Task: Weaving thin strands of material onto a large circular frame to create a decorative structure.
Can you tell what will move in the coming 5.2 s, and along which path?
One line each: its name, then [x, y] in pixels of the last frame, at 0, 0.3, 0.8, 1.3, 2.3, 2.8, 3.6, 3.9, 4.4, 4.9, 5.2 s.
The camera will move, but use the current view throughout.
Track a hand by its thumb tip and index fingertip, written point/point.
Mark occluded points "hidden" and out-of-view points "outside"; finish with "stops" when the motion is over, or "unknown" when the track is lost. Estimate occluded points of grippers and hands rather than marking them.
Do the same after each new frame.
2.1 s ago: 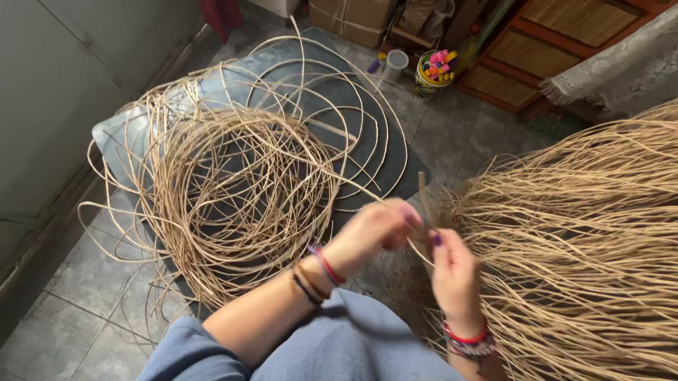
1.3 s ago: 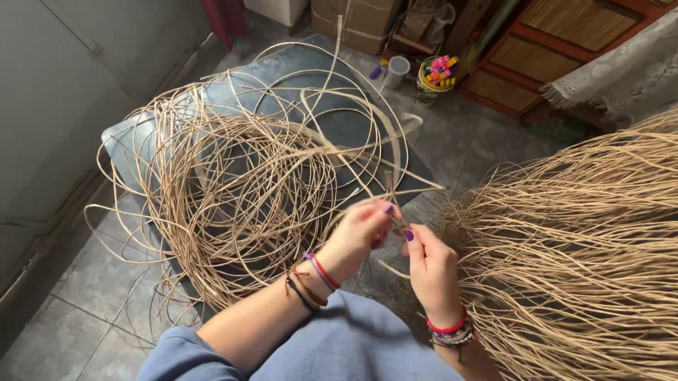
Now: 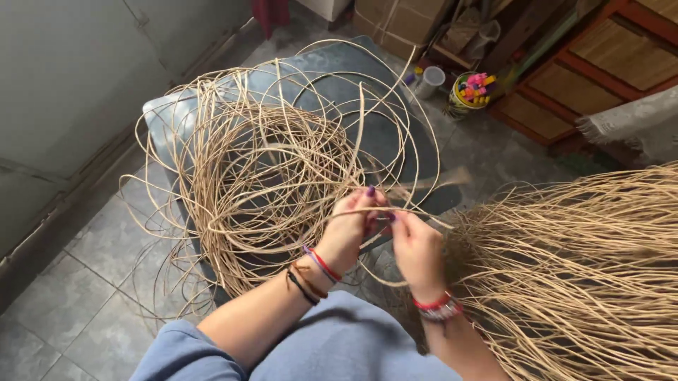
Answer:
thin tan wicker strand: [383, 211] [390, 226] [396, 213] [385, 233] [430, 280] outside outside outside outside outside outside
left hand: [372, 190]/[384, 201] [325, 164]/[327, 161] [353, 193]/[354, 198] [353, 190]/[365, 211] [440, 250]/[449, 273] [494, 318]/[510, 312] outside outside outside outside outside
right hand: [399, 218]/[390, 213] [429, 251]/[414, 251] [422, 238]/[407, 237] [405, 245]/[395, 254] [434, 300]/[421, 310] outside outside outside outside outside outside

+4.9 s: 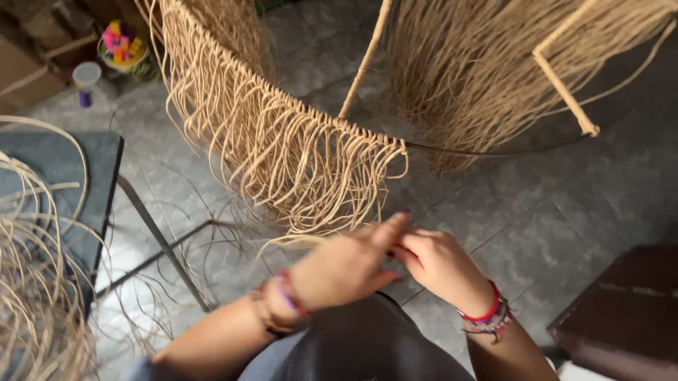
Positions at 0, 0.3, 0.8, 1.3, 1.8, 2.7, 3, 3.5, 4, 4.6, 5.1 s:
thin tan wicker strand: [394, 250] [427, 217] [427, 204] [496, 93] [462, 155] [475, 165] [452, 162] [448, 161] [452, 170] [436, 183] [413, 170]
left hand: [395, 276]/[407, 215] [391, 219]/[396, 215] [369, 210]/[375, 203] [463, 228]/[469, 217] [443, 185]/[433, 192] [477, 144]/[455, 123] [465, 201]/[468, 190] [429, 173]/[434, 172] [448, 163]/[459, 144] [413, 183]/[435, 157] [368, 190]/[384, 171]
right hand: [393, 249]/[396, 258] [465, 218]/[462, 230] [474, 206]/[471, 213] [532, 124]/[527, 110] [489, 175]/[491, 152] [486, 178]/[476, 170] [457, 183]/[450, 182] [452, 181]/[443, 182] [454, 181]/[446, 183] [438, 200]/[421, 199] [427, 196]/[412, 199]

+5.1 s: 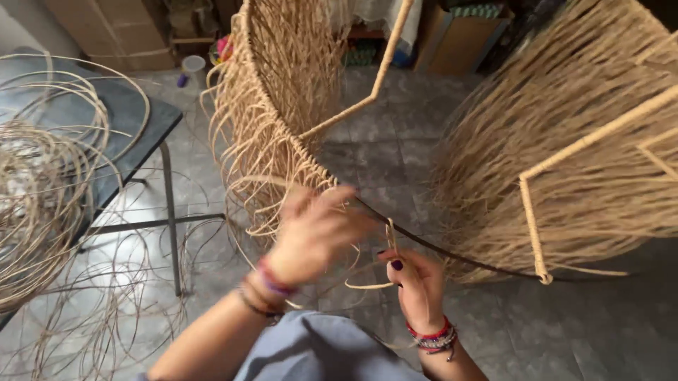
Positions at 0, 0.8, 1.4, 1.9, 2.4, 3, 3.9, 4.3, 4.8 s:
thin tan wicker strand: [390, 233] [383, 231] [366, 229] [367, 207] [365, 213] [335, 236] [320, 172] [350, 188] hidden
left hand: [340, 233]/[360, 221] [341, 205]/[364, 199] [366, 223]/[372, 212] [374, 157]/[367, 177] [341, 115]/[346, 159] [313, 190]/[336, 225] [262, 169]/[278, 200] [336, 230]/[355, 218] [238, 221]/[265, 203]
right hand: [394, 263]/[381, 261] [382, 256]/[369, 254] [373, 248]/[371, 230] [367, 248]/[370, 246] [367, 235]/[359, 267] [356, 255]/[348, 269] [388, 222]/[392, 220] [402, 219]/[404, 213] [284, 258]/[277, 228]

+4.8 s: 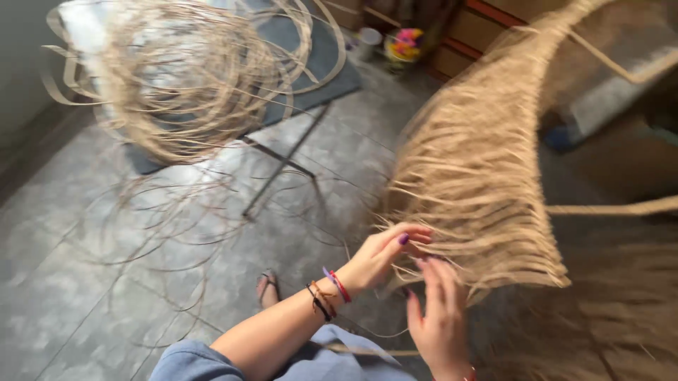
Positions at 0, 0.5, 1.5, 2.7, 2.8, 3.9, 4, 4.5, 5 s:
thin tan wicker strand: hidden hidden hidden [207, 39] [236, 66] [267, 68] [290, 98] [312, 138] [303, 157]
left hand: [405, 238]/[428, 234] [232, 146]/[254, 149] [126, 37]/[137, 30] [206, 16]/[218, 31] [244, 47]/[251, 68] [281, 74]/[285, 94] [299, 110]/[298, 129] [287, 103]/[294, 119] [292, 123]/[293, 139]
right hand: [411, 291]/[424, 262] [274, 195]/[274, 177] [179, 66]/[163, 44] [240, 51]/[247, 40] [241, 56]/[254, 37] [324, 171]/[340, 145] [309, 137]/[316, 115] [335, 181]/[331, 178] [316, 188]/[318, 177]

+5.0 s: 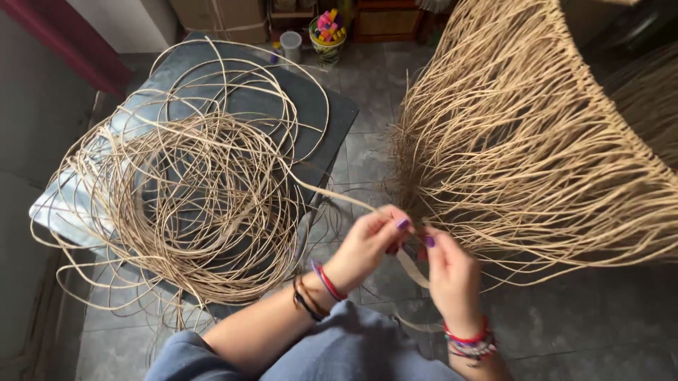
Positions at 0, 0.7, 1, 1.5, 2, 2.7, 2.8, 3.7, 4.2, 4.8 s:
thin tan wicker strand: [413, 229] [403, 229] [390, 219] [414, 237] [455, 269] [537, 306] [551, 315] outside outside outside
left hand: [395, 209]/[402, 222] [351, 199]/[358, 206] [322, 175]/[336, 184] [371, 198]/[385, 213] [446, 251]/[461, 250] [501, 232]/[508, 242] [498, 221]/[506, 229] [554, 311]/[556, 310] [601, 336]/[620, 339] [641, 348]/[634, 340]
right hand: [437, 246]/[428, 233] [454, 265]/[441, 254] [460, 263]/[443, 254] [456, 266]/[441, 269] [463, 283]/[444, 289] [570, 378]/[560, 364] outside outside outside outside

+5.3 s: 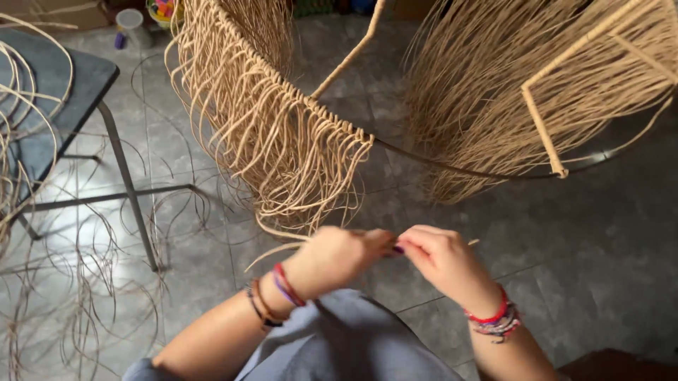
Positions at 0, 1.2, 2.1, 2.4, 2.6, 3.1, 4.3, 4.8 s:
thin tan wicker strand: [396, 246] [445, 121] [419, 161] [424, 172] [419, 170] [404, 178] [392, 181] [379, 177]
left hand: [377, 255]/[384, 239] [380, 221]/[393, 202] [429, 185]/[429, 185] [426, 159]/[416, 132] [388, 166]/[400, 159] [400, 209]/[397, 194] [270, 151]/[282, 151] [302, 150]/[316, 143]
right hand: [402, 243]/[398, 250] [475, 144]/[462, 132] [424, 208]/[422, 212] [433, 194]/[434, 183] [429, 195]/[419, 190] [415, 196]/[406, 200] [402, 202]/[392, 203] [381, 202]/[368, 201]

